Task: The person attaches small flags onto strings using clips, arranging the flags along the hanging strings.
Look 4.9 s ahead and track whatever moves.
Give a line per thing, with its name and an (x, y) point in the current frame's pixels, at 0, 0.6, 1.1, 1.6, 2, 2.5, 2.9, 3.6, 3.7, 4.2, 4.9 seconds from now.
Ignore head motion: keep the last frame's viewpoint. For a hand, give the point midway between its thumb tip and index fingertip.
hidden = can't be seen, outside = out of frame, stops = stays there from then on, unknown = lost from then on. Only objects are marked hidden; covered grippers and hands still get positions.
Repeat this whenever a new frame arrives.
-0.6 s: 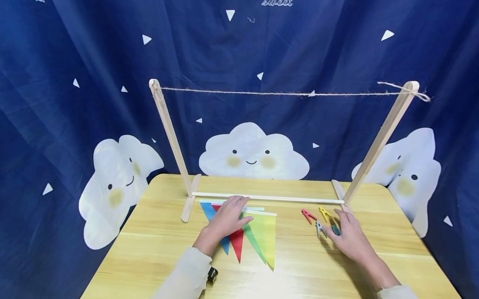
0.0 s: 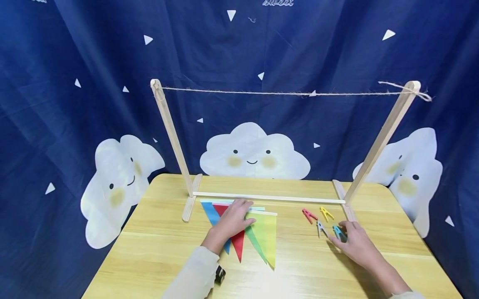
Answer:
yellow triangular flag: (266, 232) (266, 232) (266, 232) (266, 232) (266, 232) (267, 229) (266, 229) (267, 226) (269, 225) (270, 221) (271, 211)
turquoise clip: (338, 233) (338, 233) (339, 232) (339, 232) (338, 232) (338, 232) (337, 232) (338, 229) (338, 228) (338, 222) (337, 205)
left hand: (253, 212) (252, 215) (252, 214) (251, 214) (251, 215) (251, 214) (251, 216) (255, 211) (256, 211) (259, 206) (263, 198)
right hand: (334, 233) (336, 239) (338, 241) (339, 241) (340, 240) (339, 240) (340, 241) (341, 237) (342, 236) (340, 230) (341, 210)

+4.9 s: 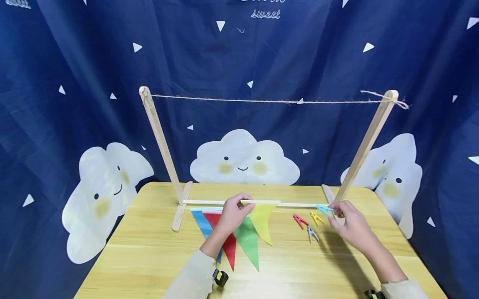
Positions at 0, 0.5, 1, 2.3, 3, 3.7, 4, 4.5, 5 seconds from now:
yellow triangular flag: (262, 217) (266, 207) (273, 197) (291, 168) (305, 153) (322, 142) (328, 138) (336, 135) (344, 130)
turquoise clip: (326, 209) (326, 198) (329, 186) (348, 147) (356, 128) (368, 108) (369, 101) (374, 92) (374, 92)
left hand: (254, 204) (258, 194) (265, 185) (283, 154) (297, 136) (313, 125) (317, 121) (325, 115) (330, 111)
right hand: (330, 214) (329, 200) (334, 189) (354, 149) (363, 128) (375, 106) (378, 98) (385, 86) (386, 84)

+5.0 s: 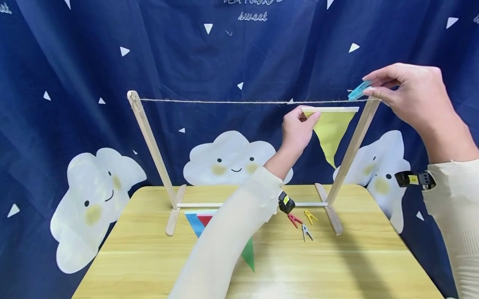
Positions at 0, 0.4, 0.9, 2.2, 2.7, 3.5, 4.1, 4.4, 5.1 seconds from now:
yellow triangular flag: (332, 129) (335, 126) (339, 125) stops
turquoise clip: (359, 91) (356, 91) (353, 94) (353, 99) stops
left hand: (318, 111) (322, 108) (326, 109) (333, 106) (332, 108) (322, 115) (305, 117) (299, 119) (284, 134)
right hand: (370, 83) (367, 82) (363, 84) (360, 92) (357, 92) (359, 91) (362, 90) (365, 94) (352, 134)

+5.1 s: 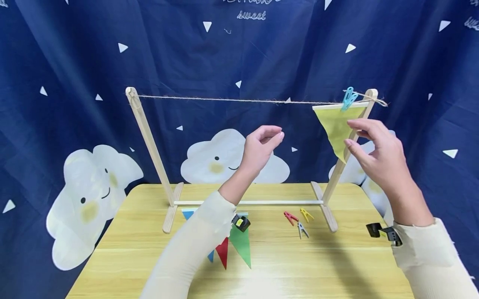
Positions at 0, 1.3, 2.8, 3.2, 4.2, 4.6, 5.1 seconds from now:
left hand: (281, 133) (255, 165) (226, 202) (222, 209) (224, 213) stops
right hand: (348, 132) (310, 180) (300, 217) (300, 225) (300, 234) stops

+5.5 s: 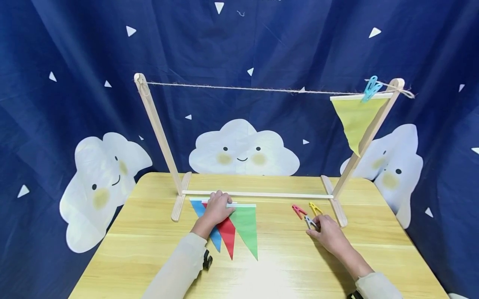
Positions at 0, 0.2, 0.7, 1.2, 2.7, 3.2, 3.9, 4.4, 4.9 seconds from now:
green triangular flag: (245, 224) (245, 224) (245, 224) (244, 225) (248, 221) (249, 218) (252, 213) (253, 207) (255, 199)
gray clip: (310, 223) (310, 223) (310, 222) (310, 223) (311, 221) (310, 215) (307, 205) (305, 198) (304, 188)
left hand: (231, 208) (231, 208) (231, 207) (232, 208) (234, 204) (235, 201) (236, 196) (239, 192) (240, 186)
right hand: (310, 231) (311, 231) (310, 230) (311, 230) (312, 227) (314, 220) (310, 208) (307, 201) (306, 190)

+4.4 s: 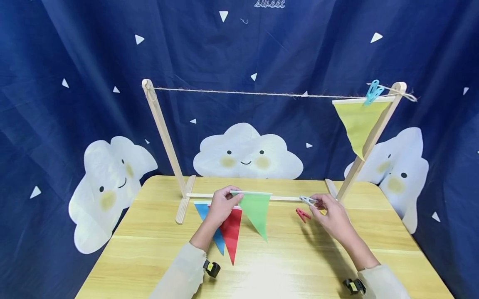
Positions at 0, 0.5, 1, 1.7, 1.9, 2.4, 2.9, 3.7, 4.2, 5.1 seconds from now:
green triangular flag: (257, 209) (258, 202) (260, 195) (265, 183) (267, 179) (271, 173) (274, 166) (283, 155) (288, 143) (294, 132)
gray clip: (308, 201) (307, 190) (303, 179) (304, 165) (304, 161) (302, 153) (304, 143) (311, 125) (314, 109) (321, 85)
left hand: (242, 195) (243, 189) (245, 182) (248, 169) (250, 166) (255, 159) (258, 151) (267, 137) (271, 126) (277, 112)
right hand: (311, 204) (309, 193) (307, 182) (308, 166) (307, 162) (305, 152) (306, 142) (313, 123) (316, 106) (325, 77)

